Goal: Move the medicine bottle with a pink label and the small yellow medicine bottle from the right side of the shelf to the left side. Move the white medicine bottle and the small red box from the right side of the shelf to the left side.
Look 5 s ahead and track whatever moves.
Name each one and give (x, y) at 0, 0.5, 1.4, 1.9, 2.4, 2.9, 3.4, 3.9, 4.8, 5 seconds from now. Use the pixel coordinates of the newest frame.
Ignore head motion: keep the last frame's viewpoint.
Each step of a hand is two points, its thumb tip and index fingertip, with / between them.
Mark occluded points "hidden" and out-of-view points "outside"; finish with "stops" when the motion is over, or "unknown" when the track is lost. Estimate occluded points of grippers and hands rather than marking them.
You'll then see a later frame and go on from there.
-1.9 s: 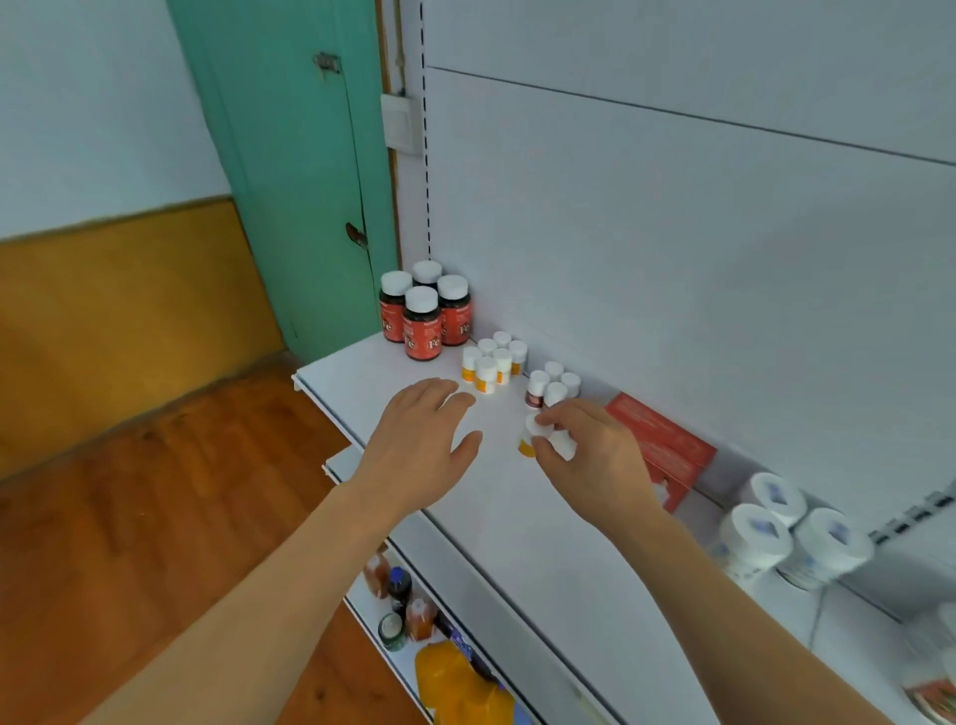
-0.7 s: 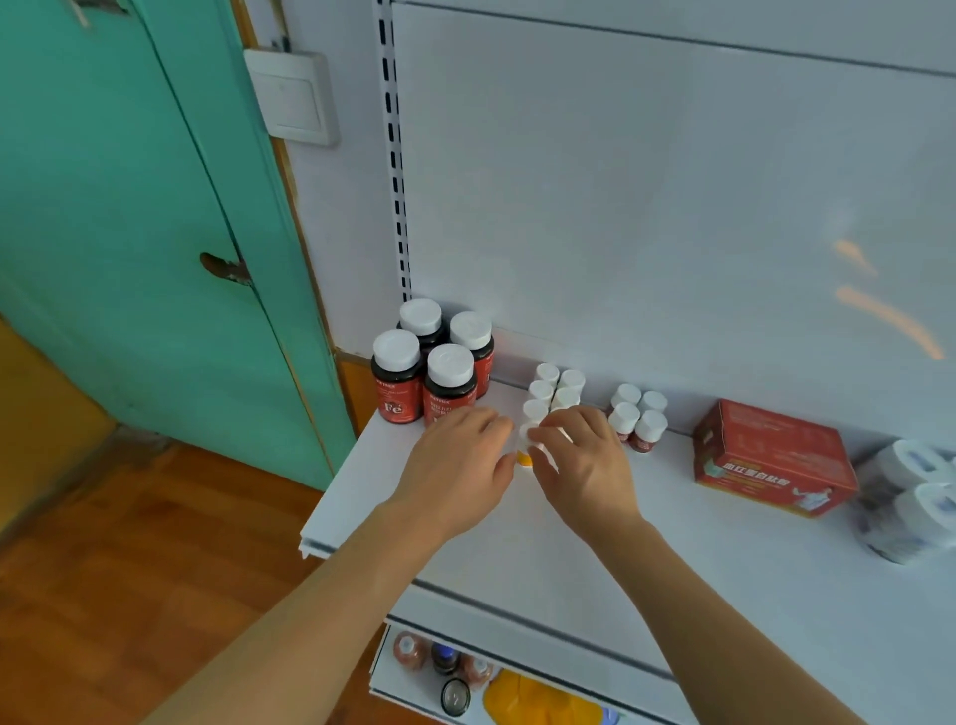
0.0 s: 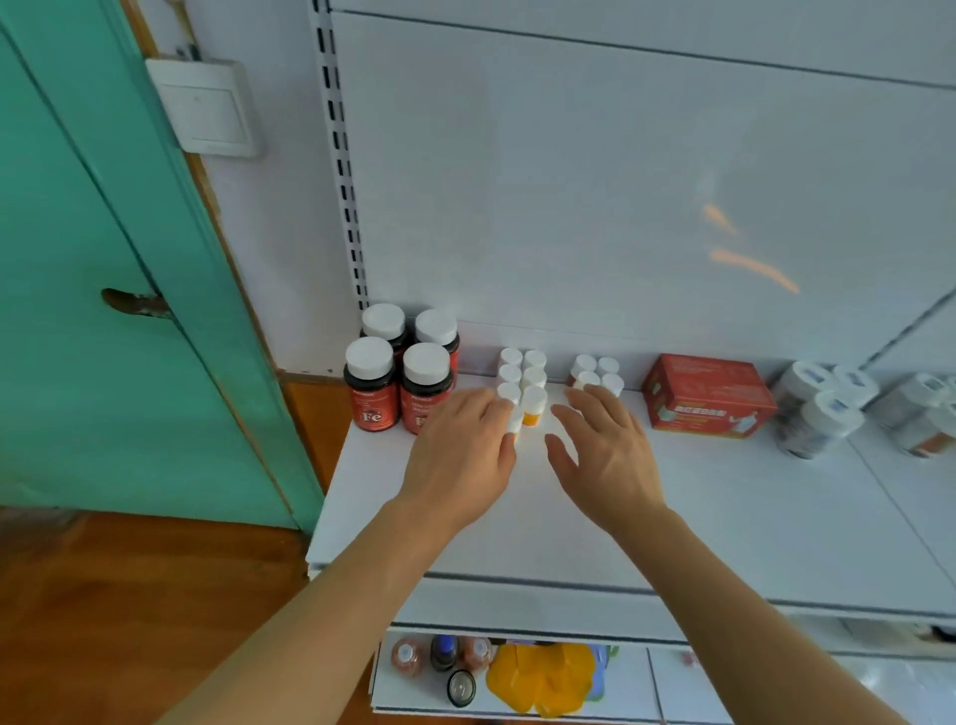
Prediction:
left hand: (504, 434)/(500, 418) (737, 473)/(725, 417) outside outside outside outside outside outside outside outside
right hand: (556, 436)/(563, 413) (772, 505)/(794, 481) outside outside outside outside outside outside outside outside

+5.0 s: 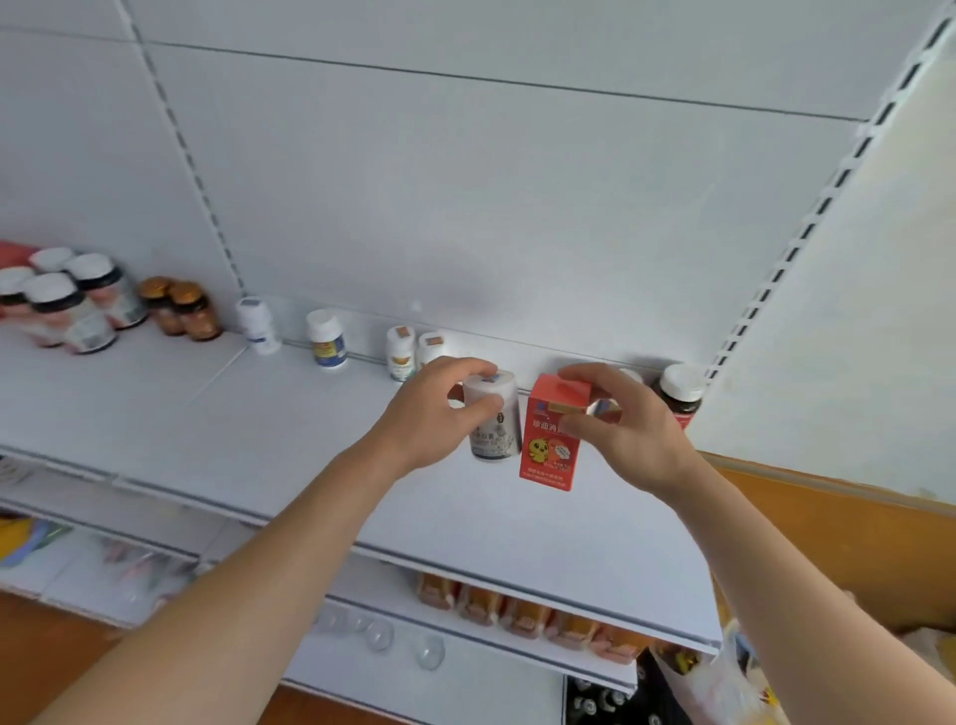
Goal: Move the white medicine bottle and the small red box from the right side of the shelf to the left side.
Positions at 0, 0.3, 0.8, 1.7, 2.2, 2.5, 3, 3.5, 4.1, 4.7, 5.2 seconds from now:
wide white medicine bottle with black print: (493, 416) (395, 458) (121, 505) outside outside outside outside outside outside outside outside
small red box with yellow cartoon: (553, 433) (456, 457) (226, 488) outside outside outside outside outside outside stops
left hand: (494, 395)/(497, 368) (401, 424)/(407, 395) (138, 471)/(153, 435) outside outside outside outside outside outside outside outside
right hand: (564, 417)/(558, 375) (460, 422)/(451, 390) (223, 453)/(208, 417) outside outside outside outside outside outside outside outside

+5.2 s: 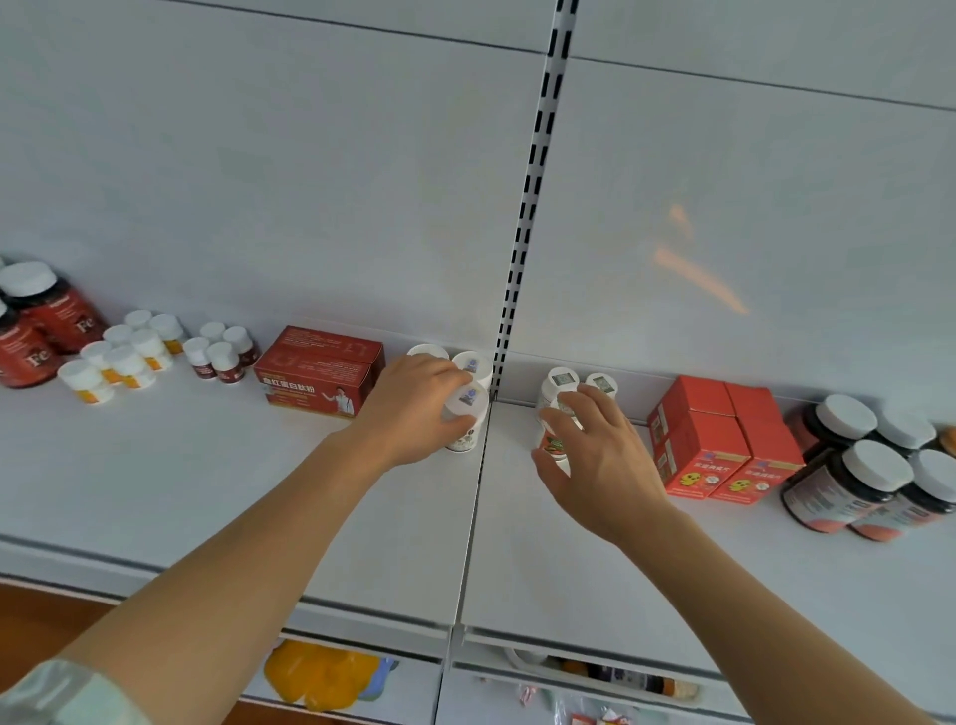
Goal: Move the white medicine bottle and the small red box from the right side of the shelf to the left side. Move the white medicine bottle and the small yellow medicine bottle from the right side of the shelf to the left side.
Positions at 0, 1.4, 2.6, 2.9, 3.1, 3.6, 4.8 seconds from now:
left hand: (470, 420)/(461, 390) outside outside outside outside outside outside
right hand: (543, 449)/(552, 420) outside outside outside outside outside outside

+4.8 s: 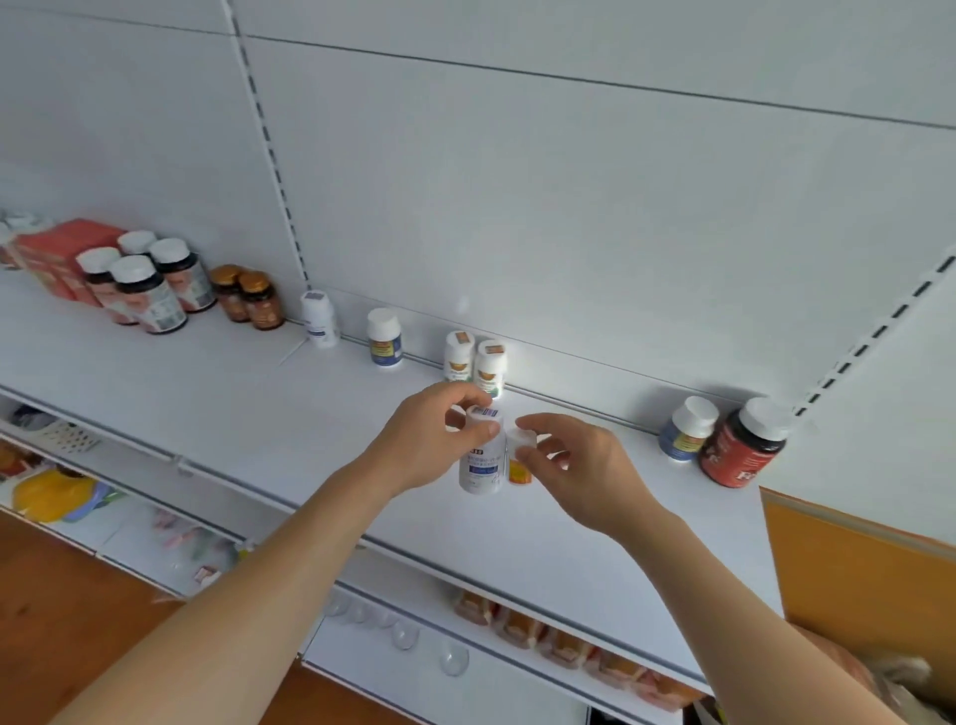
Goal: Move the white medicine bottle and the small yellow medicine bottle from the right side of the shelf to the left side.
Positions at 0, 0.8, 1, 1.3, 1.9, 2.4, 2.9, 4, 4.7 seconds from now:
white medicine bottle with blue stripe and barcode cap: (481, 450) (309, 358) (324, 329) (345, 319) (352, 332) (350, 328) stops
small yellow-label medicine bottle: (520, 457) (330, 378) (335, 363) (340, 356) (333, 355) (333, 353) (263, 344) outside outside
left hand: (493, 420)/(491, 401) (304, 337)/(312, 314) (318, 316)/(326, 294) (332, 308)/(343, 289) (333, 316)/(338, 311) (331, 316)/(338, 300) (226, 322)/(230, 305) outside outside
right hand: (524, 447)/(519, 426) (332, 373)/(333, 358) (339, 359)/(339, 348) (343, 352)/(347, 342) (337, 353)/(341, 343) (336, 354)/(339, 340) (263, 345)/(267, 329) outside outside

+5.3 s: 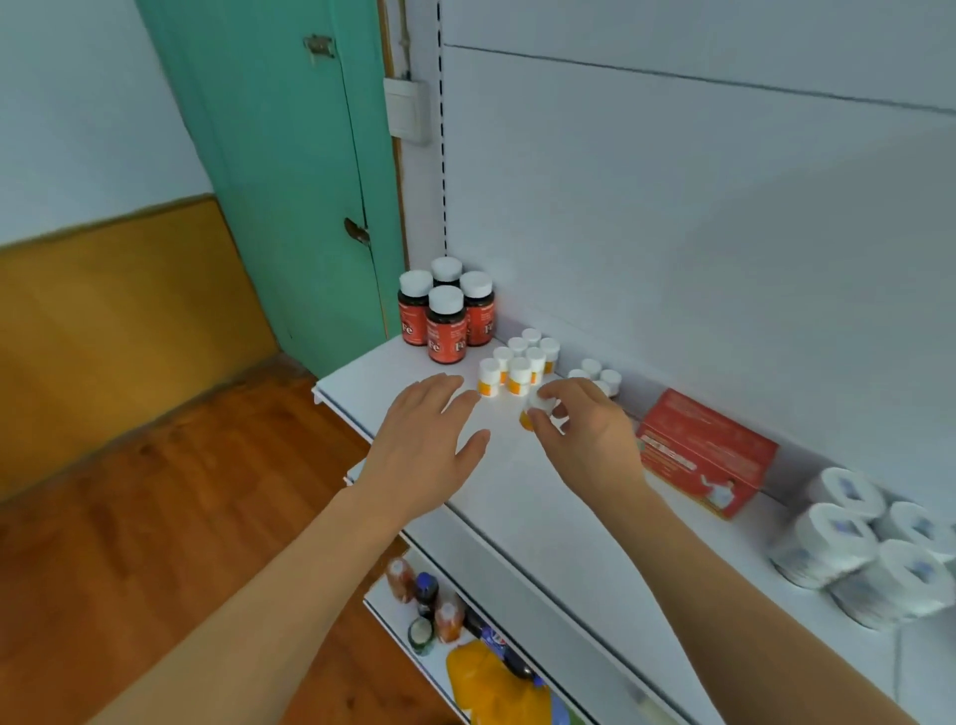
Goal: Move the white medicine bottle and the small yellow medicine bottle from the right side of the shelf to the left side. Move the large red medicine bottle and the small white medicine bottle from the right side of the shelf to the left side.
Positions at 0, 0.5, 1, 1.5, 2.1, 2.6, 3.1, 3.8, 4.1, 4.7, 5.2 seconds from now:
small yellow-label medicine bottle: (535, 411) (501, 385) (498, 384) (502, 382) (502, 382) hidden hidden hidden hidden hidden hidden
left hand: (484, 429)/(474, 390) (465, 385)/(470, 360) (455, 375)/(464, 357) (479, 373)/(491, 354) (749, 637)/(787, 581) unknown
right hand: (535, 410)/(542, 394) (511, 398)/(510, 388) (507, 395)/(510, 384) (522, 404)/(537, 393) (788, 695)/(883, 712) unknown

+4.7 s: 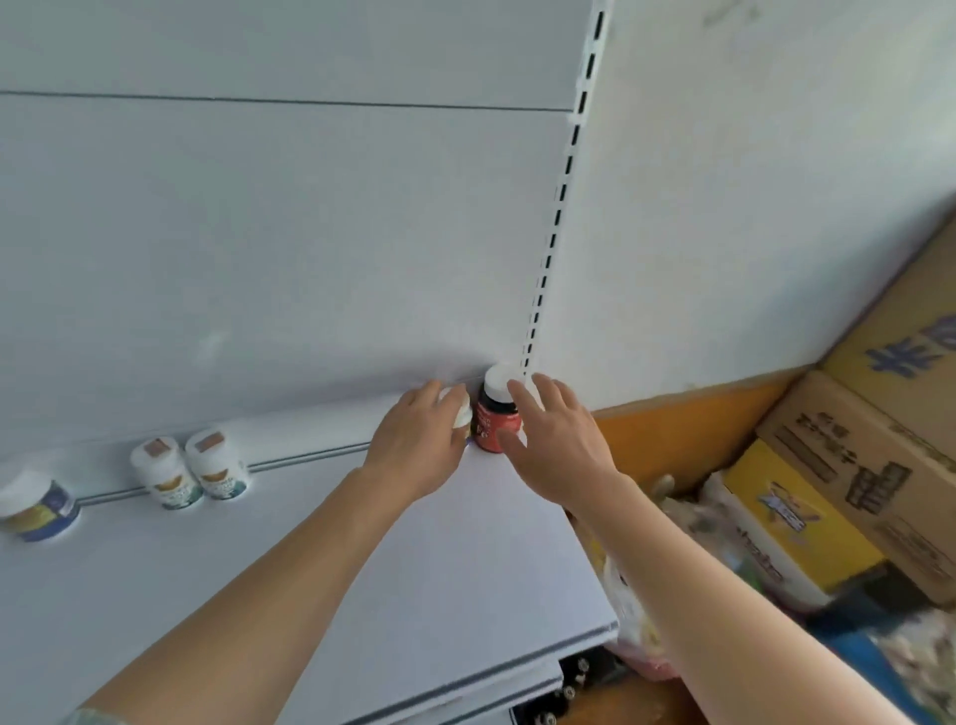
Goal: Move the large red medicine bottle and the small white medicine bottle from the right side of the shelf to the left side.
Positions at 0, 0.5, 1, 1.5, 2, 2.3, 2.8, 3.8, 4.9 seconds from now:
small white bottle with blue and yellow label: (462, 414) (467, 426) (344, 468) (31, 584) (38, 494) (53, 500) (40, 506) outside hidden
large red medicine bottle with white cap: (497, 410) (499, 411) (398, 452) (140, 585) (119, 521) (131, 510) (118, 517) outside hidden
left hand: (458, 428)/(461, 389) (457, 419)/(459, 407) (332, 450)/(338, 407) (25, 566)/(61, 501) (42, 482)/(68, 449) (59, 487)/(79, 462) (50, 498)/(64, 474) outside unknown
right hand: (501, 422)/(513, 377) (501, 398)/(502, 381) (394, 436)/(386, 406) (122, 575)/(121, 530) (104, 515)/(99, 475) (113, 501)/(115, 466) (96, 508)/(104, 470) outside unknown

